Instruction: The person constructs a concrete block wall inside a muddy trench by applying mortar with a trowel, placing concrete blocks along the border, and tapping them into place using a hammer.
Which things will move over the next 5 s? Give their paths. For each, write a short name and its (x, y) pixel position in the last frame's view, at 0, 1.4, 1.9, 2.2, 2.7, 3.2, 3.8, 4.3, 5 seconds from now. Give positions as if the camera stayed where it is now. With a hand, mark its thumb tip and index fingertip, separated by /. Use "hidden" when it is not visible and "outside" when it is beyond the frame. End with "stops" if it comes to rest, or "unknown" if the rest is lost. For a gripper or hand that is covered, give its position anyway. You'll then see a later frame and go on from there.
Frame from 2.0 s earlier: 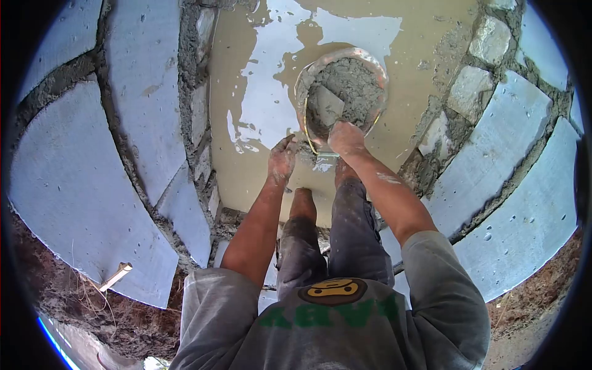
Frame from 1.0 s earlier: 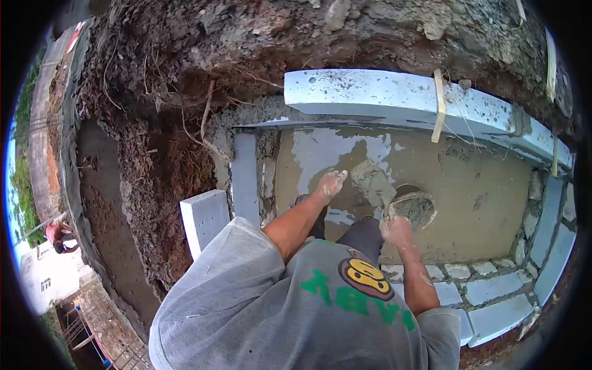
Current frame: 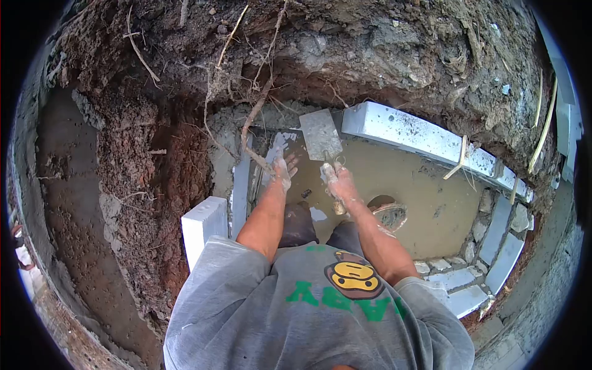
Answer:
square-bladed trowel: (323, 142) (403, 228) hidden hidden hidden hidden hidden hidden hidden
left hand: (277, 147)/(286, 152) (422, 172)/(414, 159) (511, 148)/(501, 133) (550, 139)/(544, 126) unknown
right hand: (326, 169)/(331, 172) (402, 237)/(400, 241) (433, 229)/(432, 231) (500, 227)/(498, 226) unknown

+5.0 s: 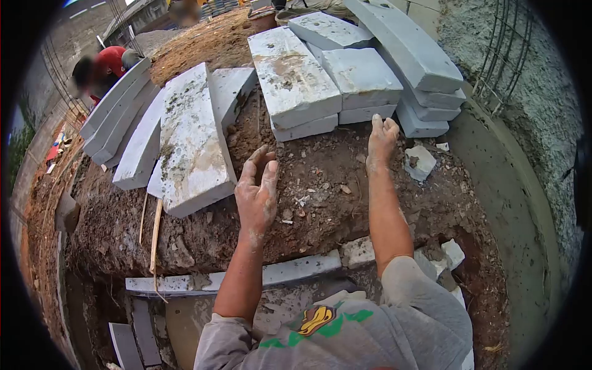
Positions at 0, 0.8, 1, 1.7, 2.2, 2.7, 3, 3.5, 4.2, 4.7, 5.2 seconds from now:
short cut concrete block: (361, 76) (364, 83) (363, 84) (385, 136) (339, 154) (186, 285) (180, 314) (142, 332) (104, 315) (116, 314) (100, 316)
left hand: (271, 163)/(264, 151) (353, 93)/(352, 111) (355, 84)/(353, 104) (381, 143)/(349, 143) (310, 228)/(274, 191) (197, 333)/(198, 328) outside outside (113, 353)/(118, 359) (129, 337)/(131, 340) (100, 322)/(103, 324)
right hand: (374, 116)/(385, 119) (400, 94)/(397, 100) (396, 89)/(395, 99) (410, 154)/(390, 152) (370, 191)/(351, 175) (177, 309)/(170, 274) (172, 324)/(160, 299) (141, 331)/(128, 320) (115, 322)/(107, 317) (123, 318)/(116, 312) (103, 316)/(98, 317)

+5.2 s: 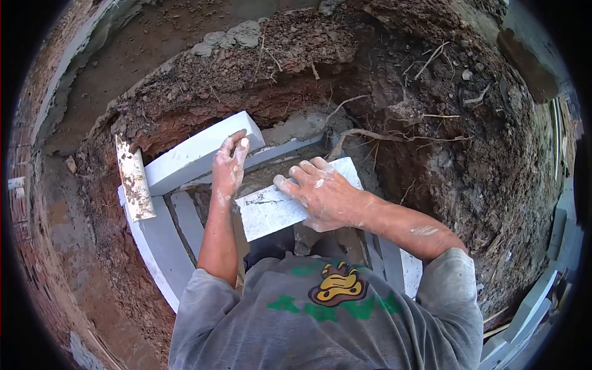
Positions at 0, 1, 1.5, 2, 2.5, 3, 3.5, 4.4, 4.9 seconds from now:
short cut concrete block: (298, 199) (294, 107) (313, 109) (324, 110) (324, 110) (327, 105) (324, 109) (324, 130) (324, 123)
left hand: (246, 143)/(243, 136) (204, 135)/(209, 132) (245, 134)/(236, 115) (300, 135)/(292, 101) (299, 135)/(293, 102) (302, 129)/(299, 95) (300, 126)/(298, 91) (314, 136)/(315, 102) (354, 174)/(368, 146)
right hand: (311, 214)/(286, 180) (317, 114)/(286, 88) (322, 122)/(299, 100) (320, 116)/(337, 94) (335, 96)/(353, 116) (342, 90)/(354, 111) (335, 86)/(347, 110) (400, 314)/(395, 312) outside

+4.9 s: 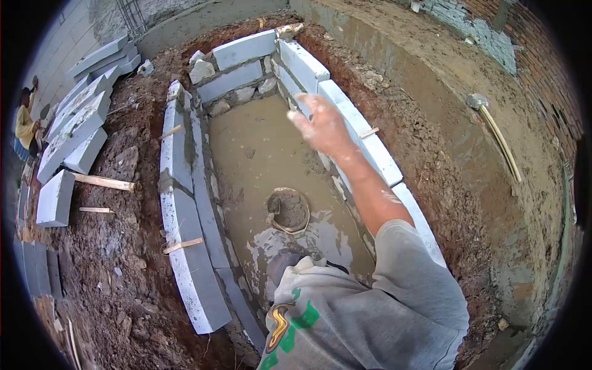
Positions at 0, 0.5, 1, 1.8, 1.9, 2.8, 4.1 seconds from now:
wooden-handled hammer: (488, 120) hidden hidden outside outside outside (302, 361)
left hand: (252, 360)/outside outside outside outside stops
right hand: (299, 120)/(306, 104) (455, 90)/(462, 95) (294, 38)/(302, 46) outside outside outside (298, 358)/(296, 354)

